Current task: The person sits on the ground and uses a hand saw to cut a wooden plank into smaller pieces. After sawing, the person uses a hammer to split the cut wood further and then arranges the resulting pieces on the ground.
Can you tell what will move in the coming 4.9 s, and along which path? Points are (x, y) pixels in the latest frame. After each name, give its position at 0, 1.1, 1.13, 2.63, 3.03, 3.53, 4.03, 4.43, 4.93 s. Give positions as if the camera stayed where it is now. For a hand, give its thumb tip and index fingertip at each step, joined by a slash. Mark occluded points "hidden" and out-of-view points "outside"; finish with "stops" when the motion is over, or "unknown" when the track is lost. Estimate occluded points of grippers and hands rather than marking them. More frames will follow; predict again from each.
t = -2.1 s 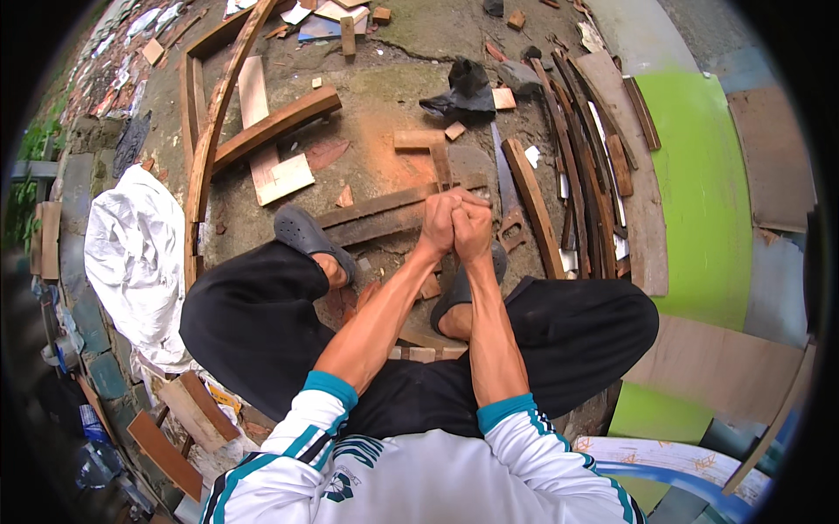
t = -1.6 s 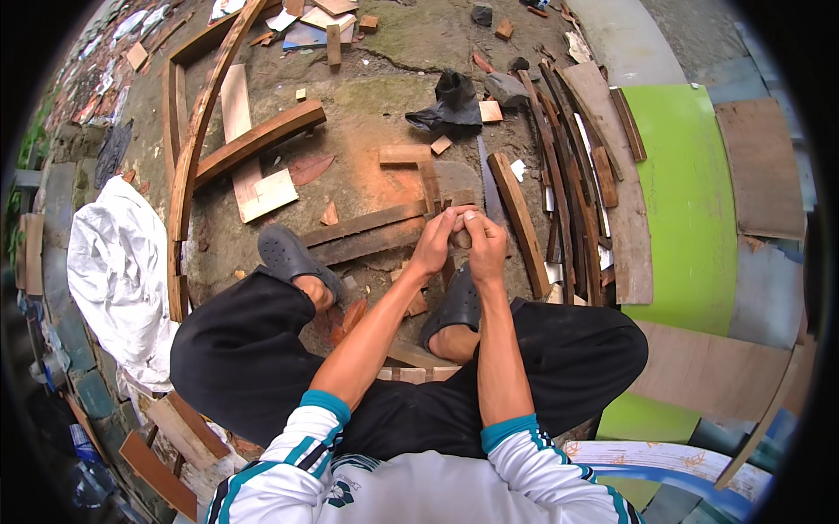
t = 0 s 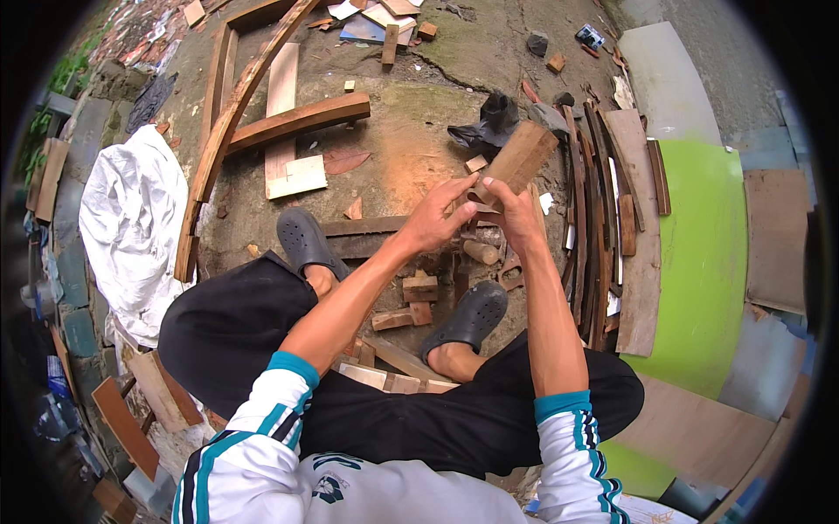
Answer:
claw hammer with wooden handle: (480, 250) (489, 265) (491, 272) (462, 253) (470, 280) (435, 289) (346, 269) (329, 268) (343, 271)
short pale wooden block: (515, 161) (519, 223) (509, 248) (484, 292) (505, 226) (567, 214) (453, 261) (399, 289) (390, 307)
left hand: (475, 207)/(474, 180) (503, 269)/(494, 257) (504, 268)/(494, 257) (486, 271)/(477, 271) (480, 274)/(477, 265) (445, 286)/(438, 288) (343, 240)/(343, 257) (307, 233)/(307, 256) (322, 232)/(321, 253)
right hand: (488, 177)/(485, 180) (544, 244)/(555, 203) (544, 245)/(553, 204) (526, 278)/(529, 238) (533, 249)/(535, 221) (553, 260)/(583, 221) (460, 293)/(480, 262) (398, 300)/(421, 274) (415, 275)/(405, 280)

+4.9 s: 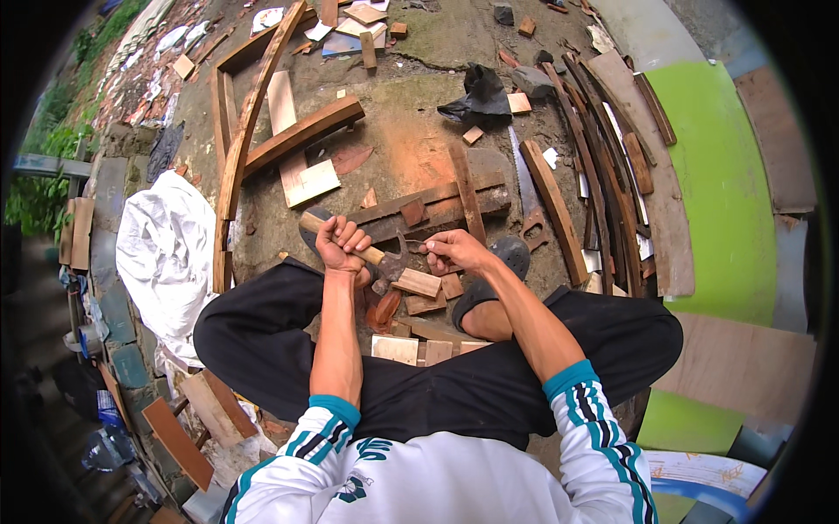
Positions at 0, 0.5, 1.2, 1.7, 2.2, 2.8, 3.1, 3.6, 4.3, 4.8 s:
claw hammer with wooden handle: (358, 248) (371, 251) (480, 279) (491, 291) (467, 241) (512, 276) (502, 260) (516, 237) hidden hidden
long brown wooden beam: (473, 223) (473, 223) (473, 223) (473, 223) (473, 223) (478, 243) (475, 245) (474, 240) (476, 225) (449, 171)
left hand: (333, 216)/(336, 236) (381, 229)/(374, 243) (481, 281)/(481, 270) (490, 299)/(502, 280) (485, 259)/(505, 235) (469, 220)/(444, 200) (475, 212)/(454, 175) (473, 225)/(460, 218) (408, 232)/(397, 244) (446, 229)/(423, 208)
right hand: (427, 240)/(421, 249) (496, 163)/(486, 160) (460, 234)/(449, 257) (474, 242)/(471, 255) (478, 198)/(477, 205) (500, 265)/(504, 264) (497, 259)/(496, 261) (510, 227)/(519, 237) (472, 268)/(489, 257) (443, 198)/(459, 174)

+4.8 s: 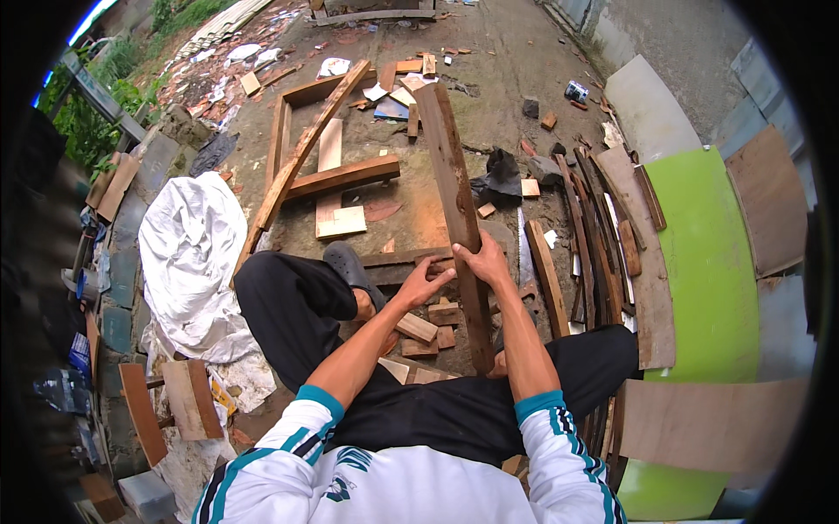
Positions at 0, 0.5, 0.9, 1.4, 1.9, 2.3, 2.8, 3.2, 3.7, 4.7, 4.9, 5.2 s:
claw hammer with wooden handle: hidden hidden (460, 338) (460, 338) (460, 338) (460, 338) (460, 338) (460, 338) (460, 338) (458, 350) (472, 334) (483, 299)
long brown wooden beam: (463, 228) (414, 189) (368, 224) (385, 259) (410, 277) (429, 251) (450, 235) (471, 232) (459, 239) (413, 243) (415, 244) (436, 247)
left hand: (452, 275)/(435, 258) (440, 239)/(411, 204) (372, 200)/(359, 196) (383, 220)/(387, 231) (443, 237)/(450, 260) (310, 204)/(359, 205) (309, 208)/(336, 216) (394, 297)/(393, 288) (407, 317)/(388, 292) (406, 281)/(398, 298) (401, 286)/(406, 310) (433, 290)/(434, 323)
right hand: (454, 248)/(470, 233) (462, 217)/(464, 209) (435, 281)/(431, 267) (431, 277)/(428, 269) (457, 258)/(453, 214) (474, 257)/(473, 218) (489, 251)/(488, 220) (495, 218)/(486, 202) (496, 266)/(522, 253) (461, 341)/(478, 346) (468, 329)/(471, 336) (477, 305)/(484, 311)

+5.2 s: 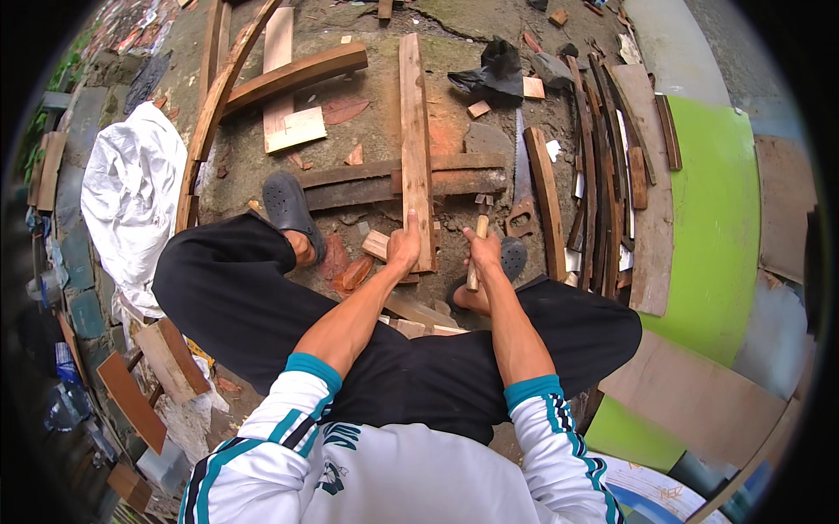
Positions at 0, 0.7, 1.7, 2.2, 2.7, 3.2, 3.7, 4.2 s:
claw hammer with wooden handle: (478, 238) (479, 203) (455, 189) (461, 190) (467, 202) (478, 186) (463, 205) (489, 198)
long brown wooden beam: (416, 153) (412, 124) (410, 122) (414, 120) (412, 118) (427, 145) (414, 138) (407, 134)
left hand: (413, 210)/(414, 245) (401, 181)/(390, 215) (401, 180)/(390, 215) (403, 178)/(391, 212) (391, 167)/(415, 195) (410, 196)/(442, 229) (392, 174)/(426, 212) (385, 171)/(417, 208)
right hand: (466, 227)/(474, 233) (460, 211)/(468, 216) (440, 206)/(452, 194) (439, 209)/(451, 200) (444, 210)/(454, 213) (444, 192)/(458, 200) (448, 206)/(459, 206) (462, 193)/(468, 197)

